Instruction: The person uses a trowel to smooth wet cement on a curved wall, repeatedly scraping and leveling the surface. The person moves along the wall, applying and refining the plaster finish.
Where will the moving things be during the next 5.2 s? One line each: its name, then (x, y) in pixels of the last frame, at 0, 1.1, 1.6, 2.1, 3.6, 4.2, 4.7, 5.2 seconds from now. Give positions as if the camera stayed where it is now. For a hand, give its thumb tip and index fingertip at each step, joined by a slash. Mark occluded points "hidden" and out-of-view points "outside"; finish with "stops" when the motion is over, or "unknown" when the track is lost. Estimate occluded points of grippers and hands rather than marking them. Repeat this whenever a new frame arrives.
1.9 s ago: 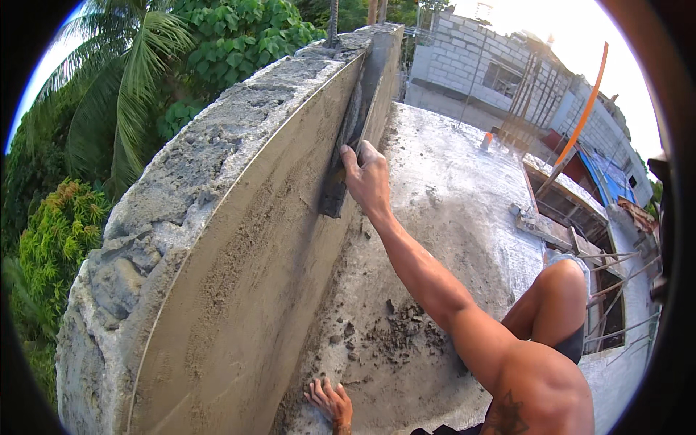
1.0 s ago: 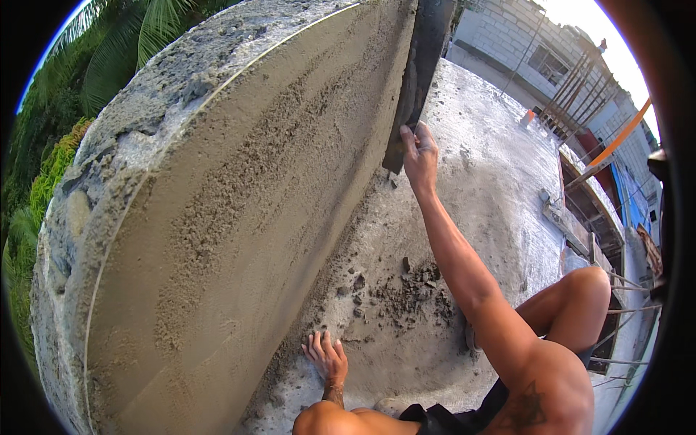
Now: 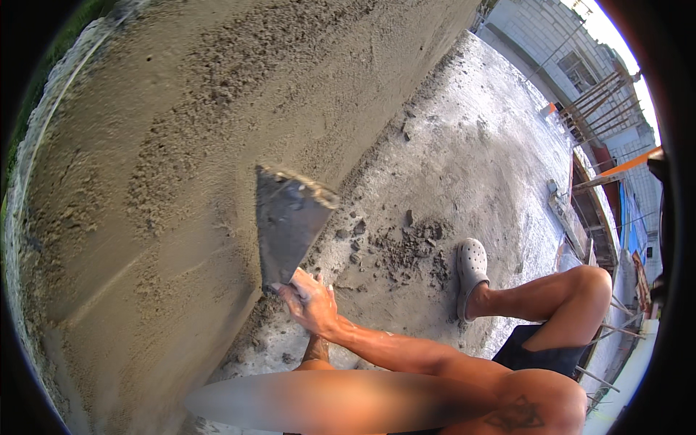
long flat screed board (plastering straightedge): (287, 223) (443, 217) (485, 180) (453, 222) (376, 292) (288, 275) (243, 381) outside
left hand: (329, 286)/(320, 275) (327, 290)/(317, 280) (316, 299)/(308, 285) (338, 327)/(329, 327) outside outside outside outside
right hand: (286, 284)/(281, 270) (427, 228)/(427, 226) (464, 180)/(464, 184) (476, 211)/(476, 220) unknown

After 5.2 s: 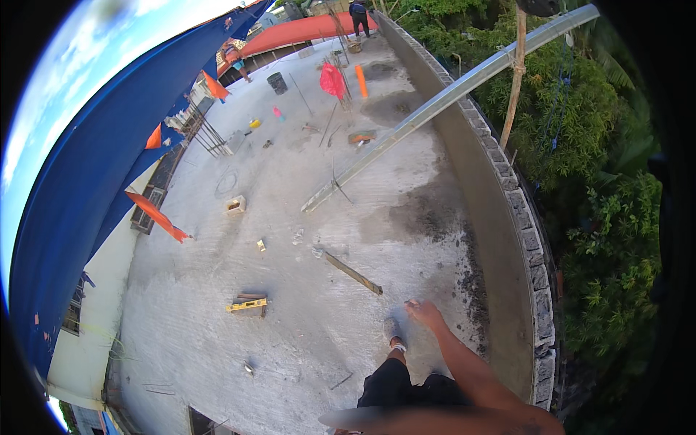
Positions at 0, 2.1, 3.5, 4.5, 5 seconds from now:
long flat screed board (plastering straightedge): (351, 273) (344, 244) stops
left hand: (353, 418)/(353, 419) (271, 275)/(275, 281) (255, 145)/(259, 148) (291, 88)/(297, 91) (315, 81)/(322, 88)
right hand: (407, 304)/(409, 310) (354, 183)/(357, 184) (297, 114)/(308, 119) (295, 100)/(299, 101) (313, 84)/(323, 85)

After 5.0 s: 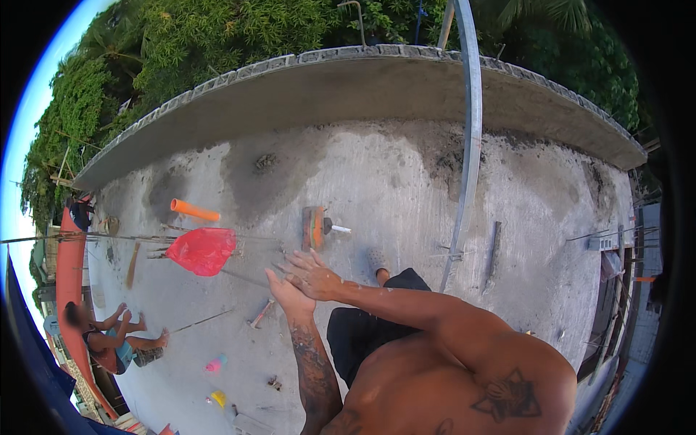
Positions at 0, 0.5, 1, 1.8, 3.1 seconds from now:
left hand: (269, 271)/(293, 258) (269, 216)/(281, 220) (302, 174)/(316, 166) (288, 190)/(296, 189) (388, 275)/(388, 273)
right hand: (295, 272)/(295, 249) (318, 182)/(309, 181) (330, 210)/(331, 203) (286, 224)/(287, 202) (394, 303)/(395, 301)

